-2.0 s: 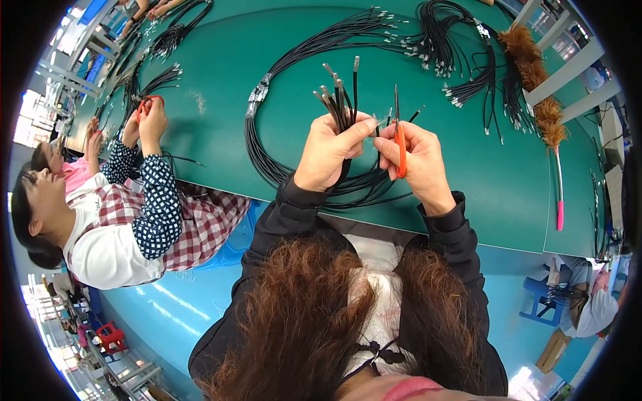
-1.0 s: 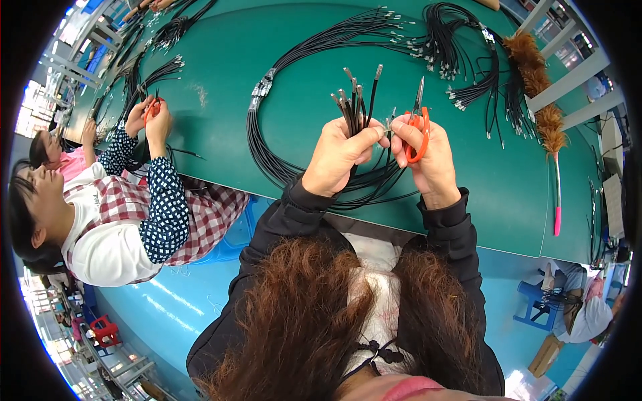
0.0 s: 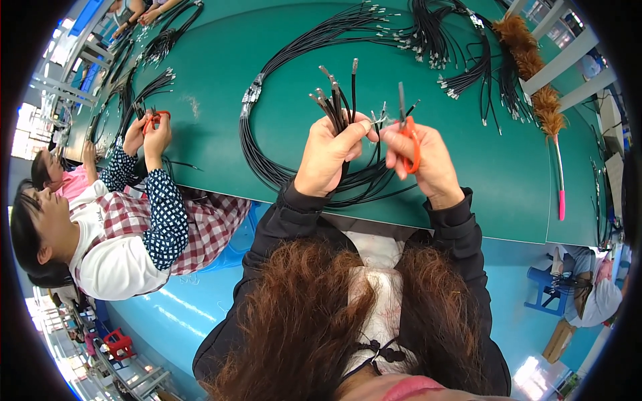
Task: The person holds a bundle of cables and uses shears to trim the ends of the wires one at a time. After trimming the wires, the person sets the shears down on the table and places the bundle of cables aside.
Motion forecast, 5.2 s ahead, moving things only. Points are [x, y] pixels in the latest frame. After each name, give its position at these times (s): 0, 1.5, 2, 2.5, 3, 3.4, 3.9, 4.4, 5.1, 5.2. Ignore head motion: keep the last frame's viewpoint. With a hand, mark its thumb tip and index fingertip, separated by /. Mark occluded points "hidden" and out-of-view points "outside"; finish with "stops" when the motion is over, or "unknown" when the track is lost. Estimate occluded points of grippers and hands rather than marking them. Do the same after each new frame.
orange-handled shears: [407, 132] [396, 143] [405, 126] [427, 116] [402, 121] [411, 135] [405, 161] [405, 154] [408, 155] [410, 152]
bundle of black cables: [340, 118] [343, 129] [346, 128] [338, 116] [344, 118] [338, 113] [347, 119] [351, 117] stops
left hand: [363, 124]/[368, 127] [369, 128]/[367, 130] [374, 130]/[373, 135] [363, 112]/[367, 114] [368, 117]/[371, 119] [361, 110]/[365, 110] [371, 118]/[373, 117] [374, 118]/[376, 119] stops
right hand: [391, 129]/[387, 133] [379, 138]/[381, 137] [385, 122]/[381, 124] [408, 110]/[404, 112] [383, 118]/[379, 119] [394, 130]/[391, 138] [400, 141]/[386, 179] [398, 135]/[389, 176] [395, 142]/[398, 176] [398, 138]/[398, 174]

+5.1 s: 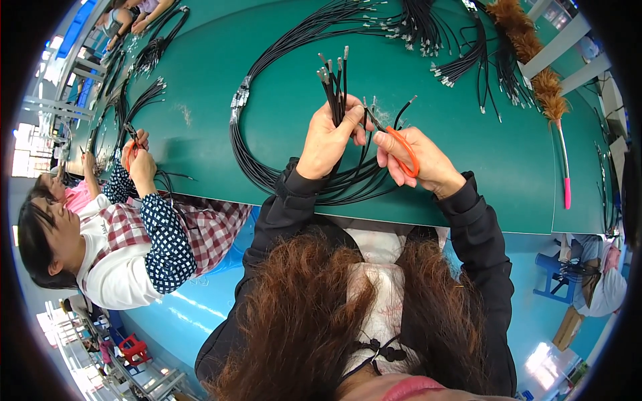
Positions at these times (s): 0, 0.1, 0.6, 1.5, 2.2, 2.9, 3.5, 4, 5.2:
orange-handled shears: [395, 143] [397, 141] [398, 146] [399, 143] [411, 133] [385, 110] [377, 133] [372, 141] hidden
bundle of black cables: [338, 108] [338, 108] [339, 109] [346, 112] [336, 107] [344, 122] [313, 114] [310, 116] [316, 125]
left hand: [360, 108]/[362, 111] [360, 107]/[361, 110] [357, 108]/[361, 111] [363, 114]/[366, 118] [355, 108]/[360, 105] [362, 132]/[365, 129] [333, 118]/[338, 113] [338, 121]/[339, 115] [344, 131]/[346, 128]
right hand: [380, 131]/[386, 166] [383, 127]/[387, 164] [383, 132]/[387, 170] [380, 134]/[393, 165] [391, 127]/[390, 141] [363, 107]/[363, 109] [354, 136]/[357, 137] [353, 140]/[358, 141] unknown

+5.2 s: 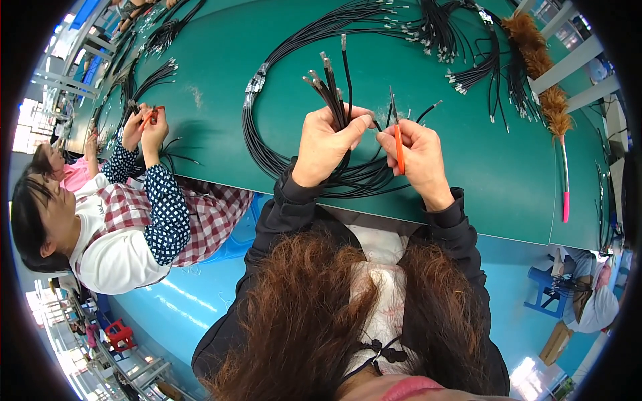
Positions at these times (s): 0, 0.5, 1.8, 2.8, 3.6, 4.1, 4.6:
orange-handled shears: hidden [391, 143] [403, 138] [396, 128] [406, 110] [405, 110] hidden

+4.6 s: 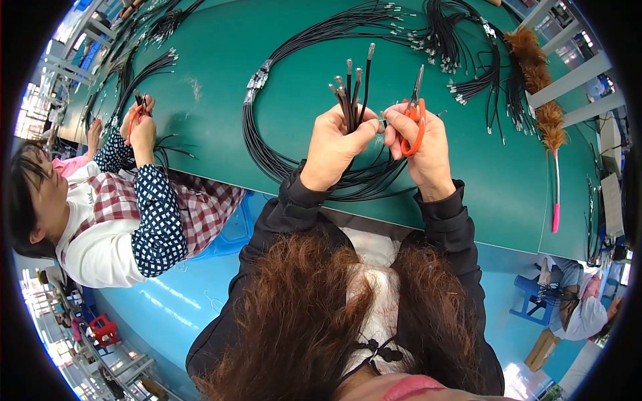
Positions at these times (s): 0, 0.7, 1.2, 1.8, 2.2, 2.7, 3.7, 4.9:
orange-handled shears: hidden hidden [411, 117] [416, 115] [411, 118] [398, 106] [404, 132] [409, 133]
left hand: [378, 124]/[374, 122] [375, 117]/[372, 118] [373, 123]/[370, 126] [373, 120]/[371, 122] [379, 119]/[376, 120] [364, 113]/[364, 116] [370, 119]/[367, 124] [374, 122]/[375, 123]

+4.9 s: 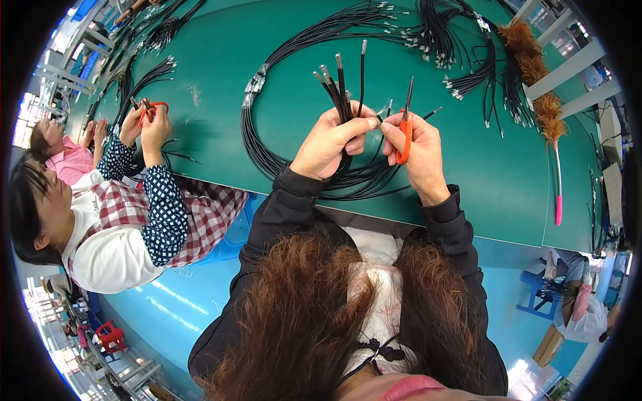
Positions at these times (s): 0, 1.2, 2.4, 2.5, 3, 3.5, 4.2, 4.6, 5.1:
orange-handled shears: [405, 128] [408, 112] [405, 143] [405, 143] [406, 142] [416, 142] [408, 142] stops
bundle of black cables: [344, 108] [341, 107] [350, 106] [350, 106] [352, 106] [352, 102] stops
left hand: [370, 119]/[371, 120] [367, 112]/[369, 109] [373, 110]/[374, 109] [373, 110]/[373, 108] [374, 109]/[374, 107] [373, 107]/[373, 106] [377, 112]/[376, 113] stops
right hand: [386, 124]/[383, 126] [391, 109]/[388, 115] [395, 124]/[391, 163] [395, 124]/[393, 162] [391, 127]/[395, 160] [405, 123]/[403, 160] [394, 129]/[400, 163] [394, 132]/[403, 162] [390, 134]/[400, 160]

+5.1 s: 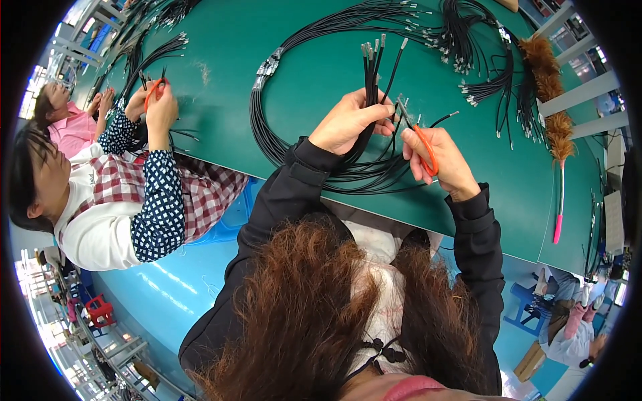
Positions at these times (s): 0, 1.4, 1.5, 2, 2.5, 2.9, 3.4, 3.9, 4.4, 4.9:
orange-handled shears: [420, 141] [464, 137] [463, 133] [466, 136] [457, 122] [422, 129] [425, 94] [424, 77] [415, 81] [413, 84]
bundle of black cables: [372, 92] [390, 105] [389, 105] [398, 114] [371, 95] [365, 108] [372, 70] [377, 59] [370, 62] [368, 64]
left hand: [391, 106]/[391, 109] [409, 112]/[413, 115] [408, 112]/[414, 116] [414, 120]/[416, 120] [398, 105]/[406, 107] [402, 123]/[402, 115] [405, 81]/[402, 80] [402, 68]/[398, 67] [397, 72]/[396, 71] [394, 73]/[393, 73]
right hand: [404, 131]/[411, 159] [449, 124]/[442, 122] [451, 119]/[443, 116] [455, 120]/[448, 117] [437, 108]/[430, 108] [406, 122]/[409, 127] [406, 91]/[411, 100] [405, 72]/[407, 79] [400, 78]/[403, 86] [399, 80]/[403, 88]

